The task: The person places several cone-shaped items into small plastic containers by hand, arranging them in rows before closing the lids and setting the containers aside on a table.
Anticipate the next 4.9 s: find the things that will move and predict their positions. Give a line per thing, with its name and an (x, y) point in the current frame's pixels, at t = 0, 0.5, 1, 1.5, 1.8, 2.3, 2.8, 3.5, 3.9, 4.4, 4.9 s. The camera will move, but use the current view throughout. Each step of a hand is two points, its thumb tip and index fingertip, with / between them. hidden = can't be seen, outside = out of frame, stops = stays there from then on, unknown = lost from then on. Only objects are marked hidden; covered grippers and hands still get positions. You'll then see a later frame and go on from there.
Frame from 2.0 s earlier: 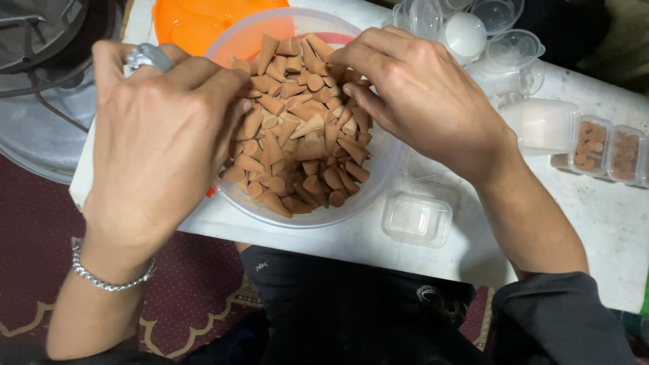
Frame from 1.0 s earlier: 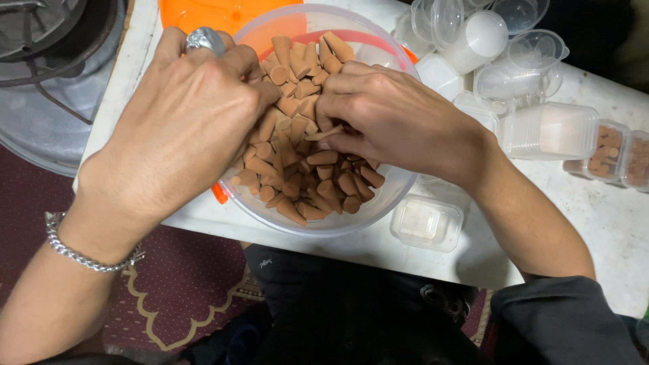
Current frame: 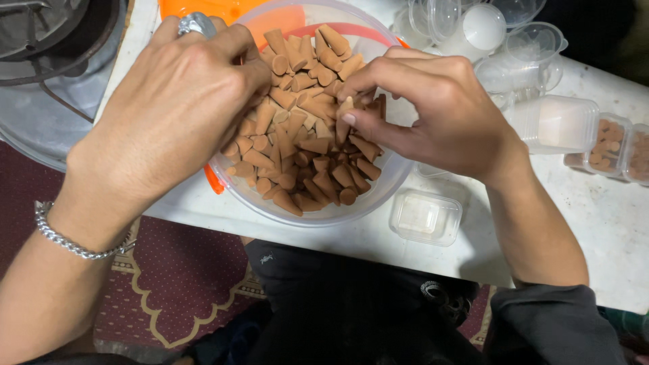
pale tan incense cone: (346, 106) (429, 149) (478, 212) (443, 208) (432, 204) (423, 203) hidden hidden (417, 197) stops
brown incense cone: hidden hidden (480, 237) hidden hidden hidden hidden hidden hidden (408, 197) (408, 197)
left hand: (228, 106)/(229, 117) (344, 122)/(353, 103) (481, 247)/(477, 243) (441, 210)/(435, 210) (430, 203)/(425, 203) (425, 205)/(421, 200) (420, 199)/(419, 198) (417, 201)/(425, 182) (433, 215)/(431, 199) (363, 240)/(349, 230) (283, 135)/(243, 98)
right hand: (342, 117)/(347, 98) (433, 152)/(439, 139) (498, 219)/(505, 207) (457, 214)/(455, 212) (443, 209)/(438, 210) (436, 206)/(433, 205) (438, 203)/(433, 205) (435, 202)/(433, 198) (442, 202)/(446, 199) (468, 186)/(476, 179) (359, 130)/(366, 112)

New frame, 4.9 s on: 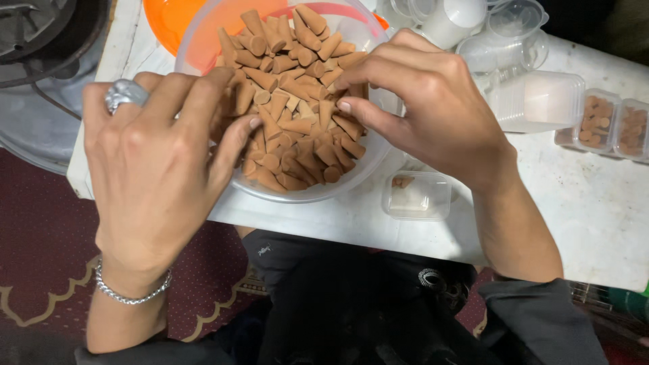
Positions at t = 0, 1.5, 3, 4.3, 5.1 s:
brown incense cone: hidden (306, 72) (491, 188) (433, 179) (434, 180)
left hand: (260, 113)/(219, 77) (274, 75)/(258, 78) (461, 199)/(473, 196) (437, 182)/(442, 168) (423, 179)/(428, 174)
right hand: (334, 105)/(340, 86) (308, 75)/(308, 67) (502, 194)/(506, 184) (440, 183)/(441, 177) (436, 179)/(442, 177)

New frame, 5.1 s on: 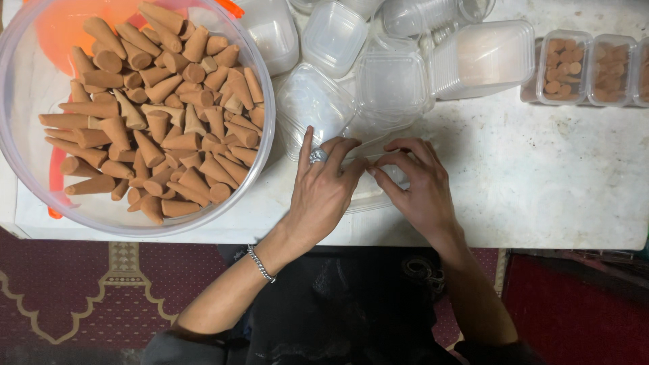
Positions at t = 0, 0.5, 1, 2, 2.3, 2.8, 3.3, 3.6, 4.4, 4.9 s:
brown incense cone: (371, 168) (373, 171) hidden hidden (374, 182) (365, 182) stops
brown incense cone: hidden hidden hidden hidden hidden hidden hidden hidden (195, 66) (173, 117)
left hand: (358, 169)/(362, 164) (366, 168)/(368, 161) (356, 182)/(360, 170) (361, 187)/(358, 172) (341, 247)/(338, 228) (147, 275)/(135, 267) (123, 90)/(83, 101) (129, 91)/(152, 67) (149, 86)/(147, 100) (132, 89)/(137, 94)
right hand: (371, 167)/(378, 164) (376, 171)/(380, 167) (379, 181)/(376, 177) (372, 179)/(378, 179) (376, 179)/(381, 173) (289, 154)/(294, 149) (223, 74)/(204, 59) (230, 44)/(220, 55) (223, 78)/(222, 61) (199, 120)/(183, 117)

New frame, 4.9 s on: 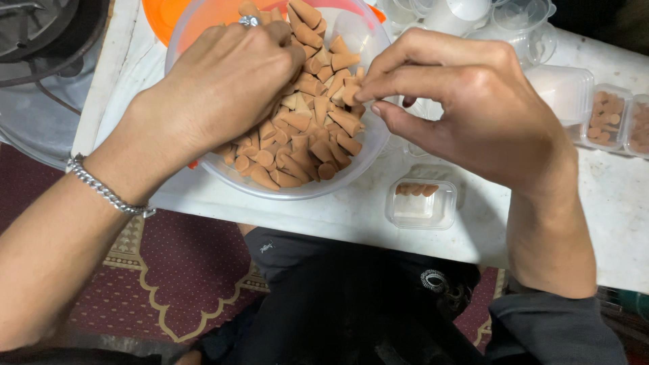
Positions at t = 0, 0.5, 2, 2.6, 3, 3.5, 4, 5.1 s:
brown incense cone: (353, 94) (413, 150) (423, 200) (420, 199) (418, 198) (416, 200) (411, 197) (404, 199)
left hand: (269, 68)/(268, 74) (344, 89)/(356, 41) (409, 205)/(410, 199) (407, 205)/(409, 196) (406, 202)/(408, 194) (396, 214)/(394, 203) (398, 214)/(395, 191) (364, 262)/(359, 240)
right hand: (372, 101)/(363, 96) (426, 149)/(434, 140) (427, 201)/(426, 203) (423, 203)/(422, 202) (420, 203)/(421, 203) (430, 199)/(430, 194) (416, 206)/(412, 203) (424, 186)/(433, 176)

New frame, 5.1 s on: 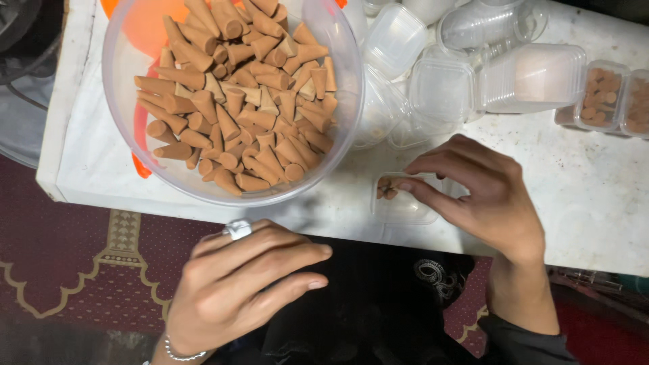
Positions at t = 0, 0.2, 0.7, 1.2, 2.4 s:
left hand: (324, 275)/(320, 252) (260, 235)/(250, 211) (204, 96)/(197, 109) (225, 113)/(201, 112) (204, 134)/(206, 155)
right hand: (398, 185)/(407, 175) (371, 153)/(383, 146) (293, 94)/(296, 106) (304, 89)/(285, 91) (297, 111)/(288, 99)

